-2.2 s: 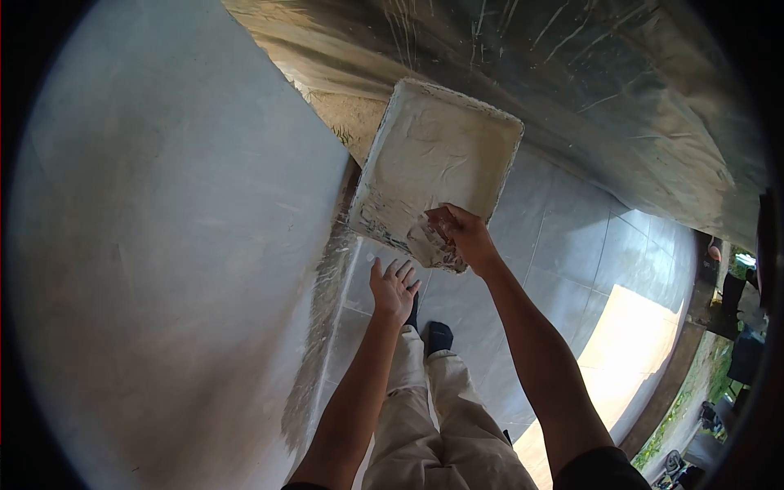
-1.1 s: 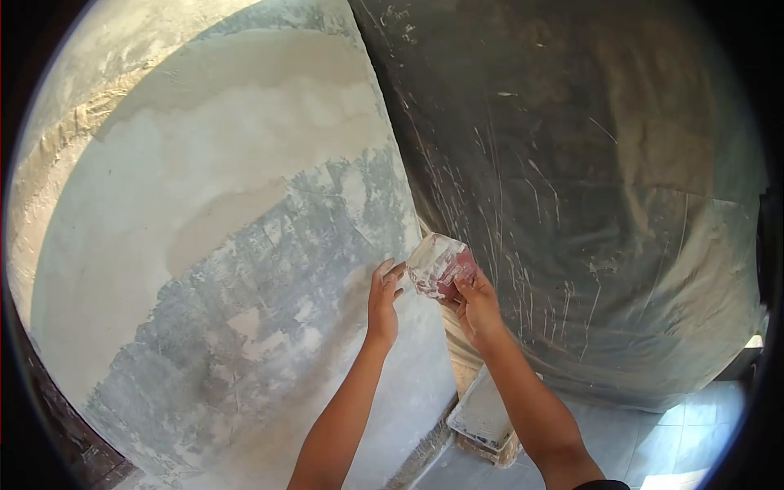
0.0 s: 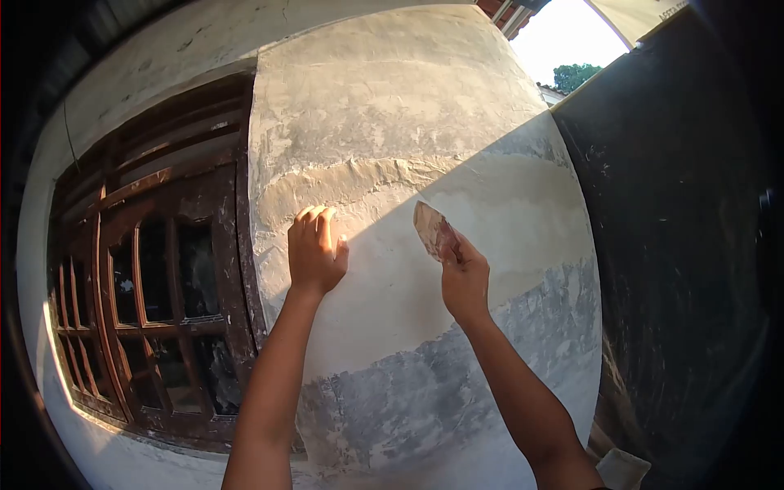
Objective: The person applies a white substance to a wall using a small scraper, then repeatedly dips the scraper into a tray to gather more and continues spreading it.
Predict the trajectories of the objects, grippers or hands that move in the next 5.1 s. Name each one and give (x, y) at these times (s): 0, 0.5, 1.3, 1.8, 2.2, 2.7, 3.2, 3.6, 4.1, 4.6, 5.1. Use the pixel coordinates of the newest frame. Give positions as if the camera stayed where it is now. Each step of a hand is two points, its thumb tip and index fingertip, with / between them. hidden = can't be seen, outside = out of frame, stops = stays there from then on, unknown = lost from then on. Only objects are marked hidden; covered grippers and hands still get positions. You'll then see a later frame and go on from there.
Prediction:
small red plaster-coated scraper: (432, 232) (382, 199) (376, 183) (428, 173) (401, 170) (353, 181) (341, 187) (361, 186) (396, 183) (435, 169) (411, 173)
right hand: (446, 247)/(444, 230) (384, 226)/(380, 200) (394, 174)/(399, 146) (422, 162)/(430, 141) (408, 168)/(414, 142) (373, 175)/(375, 146) (360, 178)/(364, 150) (381, 175)/(380, 150) (401, 175)/(404, 152) (429, 167)/(442, 146) (422, 168)/(438, 146)

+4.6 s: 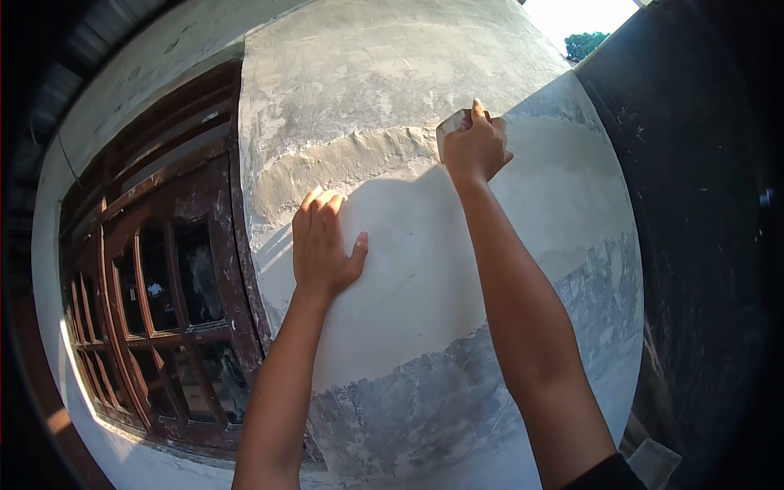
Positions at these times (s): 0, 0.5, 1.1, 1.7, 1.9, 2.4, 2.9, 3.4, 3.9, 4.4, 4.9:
small red plaster-coated scraper: (454, 135) (426, 140) (493, 177) (615, 256) (666, 264) (720, 328) (696, 400) (660, 463) (642, 480) (636, 476) (633, 482)
left hand: (359, 235)/(341, 197) (356, 237)/(339, 198) (360, 234)/(346, 200) (573, 278)/(575, 250) (628, 287)/(631, 261) (691, 338)/(693, 319) (676, 403)/(679, 388) (633, 473)/(637, 463) outside outside outside
right hand: (447, 133)/(460, 107) (439, 133)/(455, 106) (511, 174)/(522, 143) (631, 250)/(630, 221) (680, 260)/(679, 234) (730, 327)/(731, 302) (704, 397)/(710, 383) (669, 459)/(674, 453) (649, 479)/(651, 474) (641, 477)/(639, 473) (637, 482)/(635, 477)

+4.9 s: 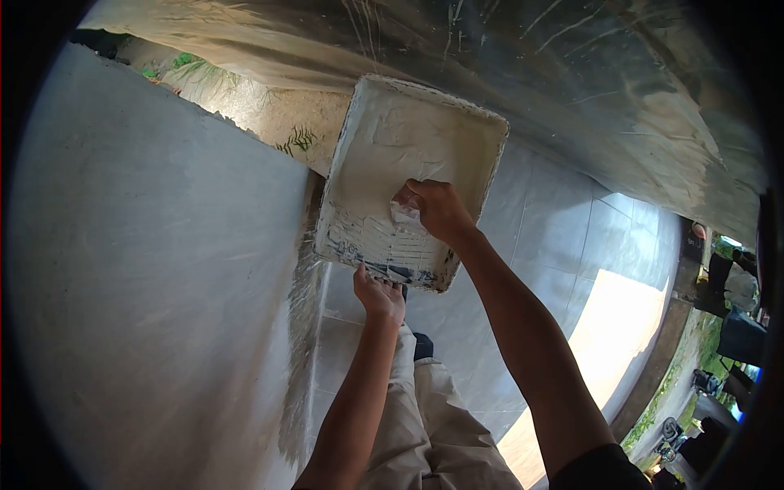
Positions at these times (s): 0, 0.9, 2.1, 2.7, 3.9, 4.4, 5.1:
small red plaster-coated scraper: (407, 206) (397, 256) (431, 219) (411, 252) (428, 256) (639, 376) hidden
right hand: (420, 203)/(406, 192) (404, 241)/(393, 223) (447, 209)/(438, 201) (424, 244)/(418, 232) (451, 245)/(438, 231) (674, 356)/(688, 319) unknown

